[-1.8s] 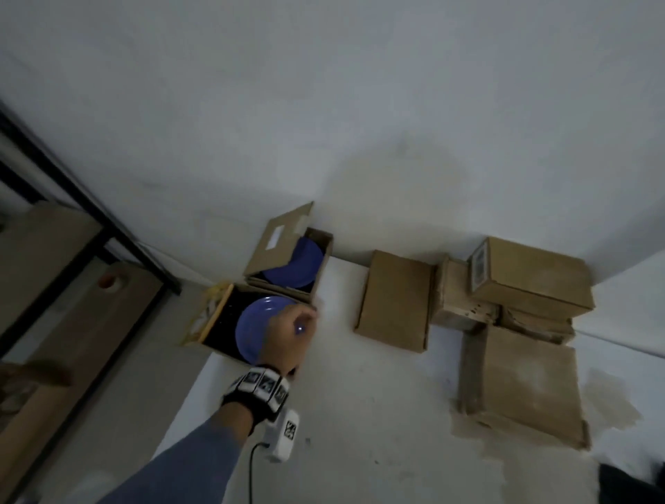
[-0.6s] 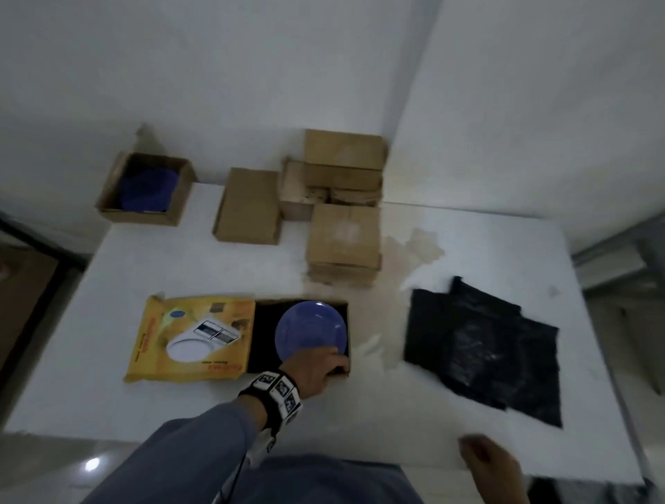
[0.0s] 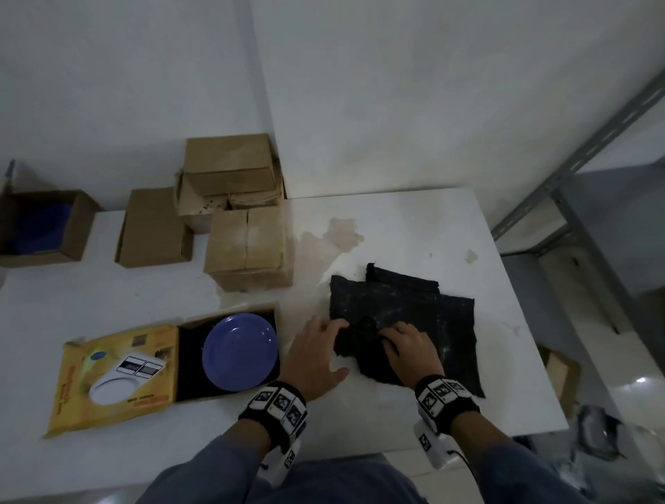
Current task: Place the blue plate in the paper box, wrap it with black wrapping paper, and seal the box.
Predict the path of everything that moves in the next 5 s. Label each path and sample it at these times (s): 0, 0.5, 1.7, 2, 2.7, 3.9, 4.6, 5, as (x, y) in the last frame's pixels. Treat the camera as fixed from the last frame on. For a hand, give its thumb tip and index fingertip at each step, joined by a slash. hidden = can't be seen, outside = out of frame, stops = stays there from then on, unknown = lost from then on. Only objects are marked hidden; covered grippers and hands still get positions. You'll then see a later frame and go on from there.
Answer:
black wrapping sheet: (400, 335) (369, 305) (227, 346) (233, 349) stops
left hand: (349, 369)/(347, 329) (329, 289)/(332, 283) (197, 380)/(209, 335) (206, 386)/(210, 322) (210, 380)/(213, 321) (226, 388)/(224, 315) (222, 388)/(226, 314) (218, 389)/(231, 324)
right hand: (386, 341)/(381, 338) (371, 328)/(375, 304) (254, 363)/(237, 314) (256, 372)/(248, 314) (259, 374)/(256, 313) (264, 370)/(260, 309) (262, 365)/(259, 313) (263, 375)/(239, 311)

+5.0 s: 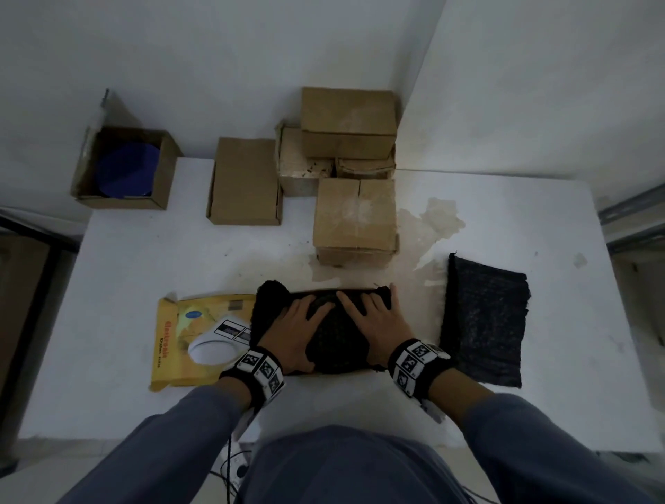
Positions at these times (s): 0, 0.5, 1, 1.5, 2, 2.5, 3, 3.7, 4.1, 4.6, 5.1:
flat cardboard box with yellow inner lid: (237, 339) (237, 339) (237, 339) (237, 339) (237, 339) (237, 339) (264, 350) (234, 395) (236, 393) (234, 395) (228, 393)
black wrapping sheet: (328, 329) (328, 330) (327, 330) (330, 328) (326, 323) (327, 324) (308, 330) (258, 342) (259, 343) (255, 348) (253, 350)
left hand: (315, 366)/(329, 302) (317, 364)/(326, 307) (316, 363)/(324, 308) (326, 335)/(298, 303) (324, 317)/(293, 301) (318, 319)/(298, 288) (266, 323)/(286, 305) (248, 340)/(270, 277) (249, 333)/(269, 278) (254, 326)/(271, 274) (243, 339)/(271, 276)
right hand: (363, 359)/(343, 291) (371, 371)/(349, 304) (378, 377)/(360, 319) (350, 339)/(368, 300) (322, 332)/(364, 295) (329, 323)/(363, 288) (321, 339)/(338, 282) (280, 335)/(289, 296) (268, 322)/(292, 288) (265, 323)/(292, 294) (267, 306)/(292, 301)

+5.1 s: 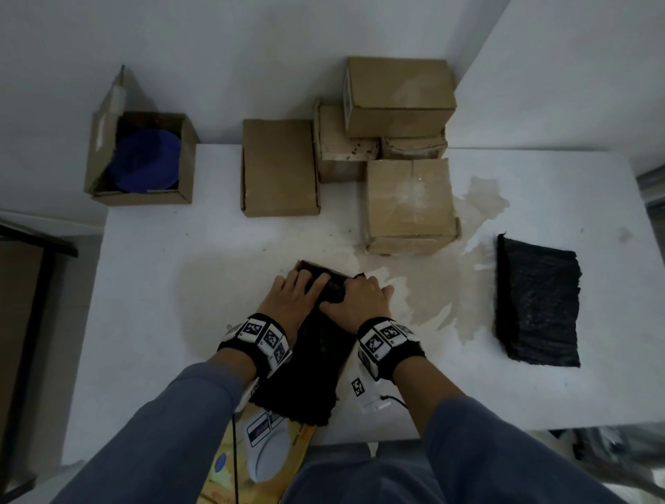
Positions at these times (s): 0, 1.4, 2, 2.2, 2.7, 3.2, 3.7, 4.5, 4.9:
flat cardboard box with yellow inner lid: (289, 397) (288, 401) (279, 377) (273, 384) (268, 344) (282, 331) (272, 326) (280, 342) (281, 333)
black wrapping sheet: (312, 350) (313, 348) (299, 331) (304, 334) (301, 334) (310, 344) (315, 350) (322, 365) (319, 358)
left hand: (298, 339)/(322, 270) (297, 344)/(322, 271) (338, 372)/(350, 337) (327, 374)/(345, 351) (312, 402)/(325, 391) (312, 375)/(286, 322) (304, 365)/(287, 331) (298, 379)/(300, 351) (325, 379)/(282, 330)
right hand: (322, 303)/(344, 295) (343, 317)/(345, 291) (364, 294)/(350, 285) (376, 308)/(365, 289) (367, 318)/(344, 303) (340, 345)/(308, 314) (324, 347)/(304, 314) (333, 341)/(311, 327) (333, 358)/(299, 317)

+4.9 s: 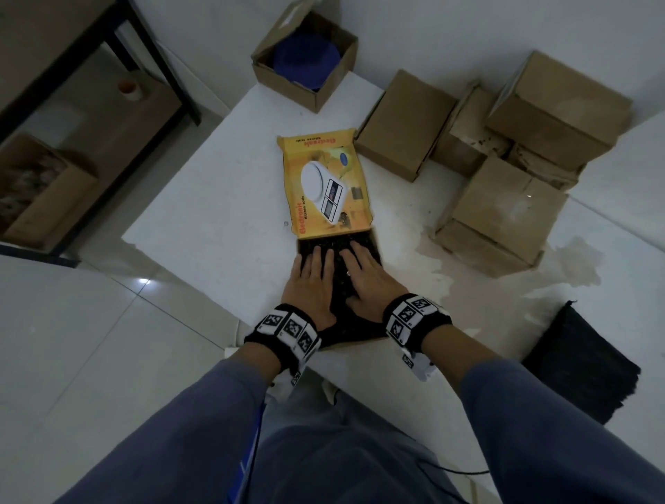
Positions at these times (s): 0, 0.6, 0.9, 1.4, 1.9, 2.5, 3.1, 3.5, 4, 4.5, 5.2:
flat cardboard box with yellow inner lid: (332, 237) (333, 235) (333, 233) (332, 233) (333, 233) (334, 232) (337, 232) (351, 291) (349, 302) stops
left hand: (333, 312)/(326, 250) (345, 319)/(323, 246) (331, 314)/(327, 268) (337, 301)/(323, 253) (333, 305)/(324, 252) (318, 315)/(332, 253) (295, 225)/(294, 208) (310, 263)/(318, 257) (316, 335)/(307, 315) (316, 338)/(308, 326) (317, 343)/(309, 343)
right hand: (351, 299)/(345, 249) (341, 299)/(345, 245) (350, 297)/(353, 265) (339, 277)/(347, 247) (361, 258)/(355, 249) (366, 281)/(361, 259) (373, 202)/(360, 192) (388, 261)/(379, 254) (393, 320)/(388, 304) (392, 328)/(391, 320) (392, 330)/(395, 324)

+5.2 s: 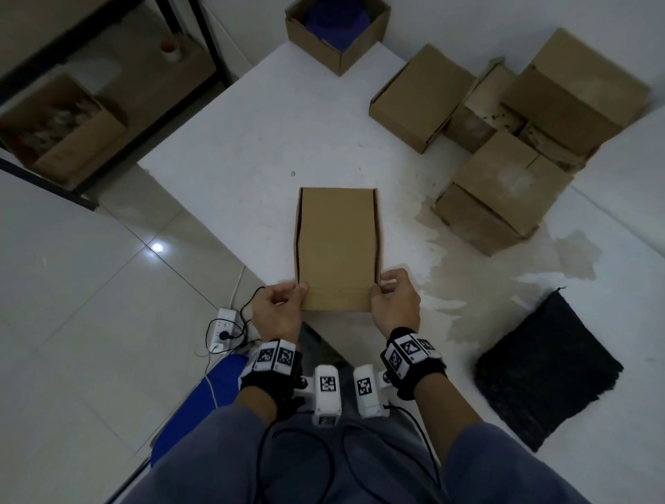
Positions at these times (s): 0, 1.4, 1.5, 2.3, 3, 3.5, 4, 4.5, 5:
flat cardboard box with yellow inner lid: (338, 249) (337, 241) (337, 237) (329, 208) (328, 202) (326, 201) (323, 198) (326, 193) (340, 185)
left hand: (303, 282)/(295, 281) (312, 307)/(304, 264) (316, 303)/(307, 274) (311, 246)/(329, 182) (312, 245)/(335, 180) (314, 246)/(336, 180) (318, 240)/(340, 185) (335, 231)/(337, 185) (322, 184)/(319, 159)
right hand: (377, 284)/(382, 278) (387, 293)/(383, 269) (393, 281)/(388, 261) (374, 209)/(383, 181) (369, 217)/(379, 207) (338, 230)/(382, 193) (334, 251)/(352, 179) (343, 238)/(347, 170) (349, 203)/(384, 194)

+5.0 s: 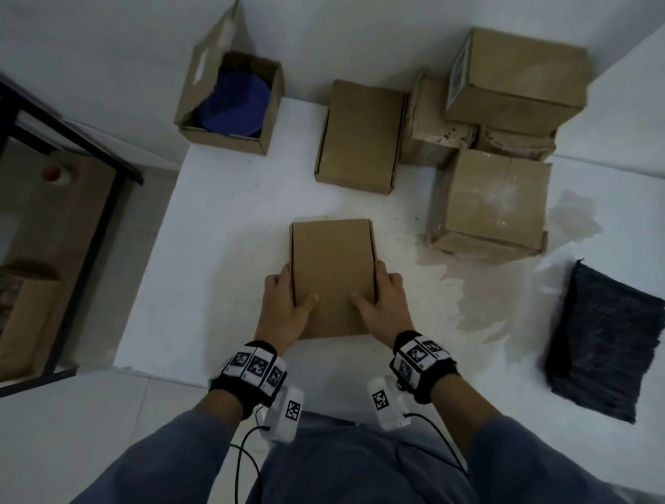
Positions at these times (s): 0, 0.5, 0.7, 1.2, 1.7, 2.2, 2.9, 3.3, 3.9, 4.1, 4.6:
flat cardboard box with yellow inner lid: (334, 277) (360, 130) (360, 127) (363, 120) (361, 131) stops
cardboard box with Malkist-printed lid: (231, 100) (231, 100) (231, 100) (231, 100) (231, 100) hidden hidden hidden (405, 316) (409, 318) (429, 326)
blue plate: (234, 103) (234, 103) (234, 103) (234, 103) (234, 103) hidden hidden hidden (434, 329) stops
black wrapping sheet: (607, 340) (607, 340) (607, 340) (607, 340) (607, 340) (607, 340) (607, 340) (607, 340) (608, 341) (605, 337) (608, 311)
left hand: (316, 290)/(297, 261) (348, 193)/(338, 142) (326, 187)/(342, 145) (333, 175)/(349, 135) unknown
right hand: (352, 292)/(378, 260) (353, 189)/(379, 151) (357, 201)/(368, 163) (372, 176)/(366, 148) unknown

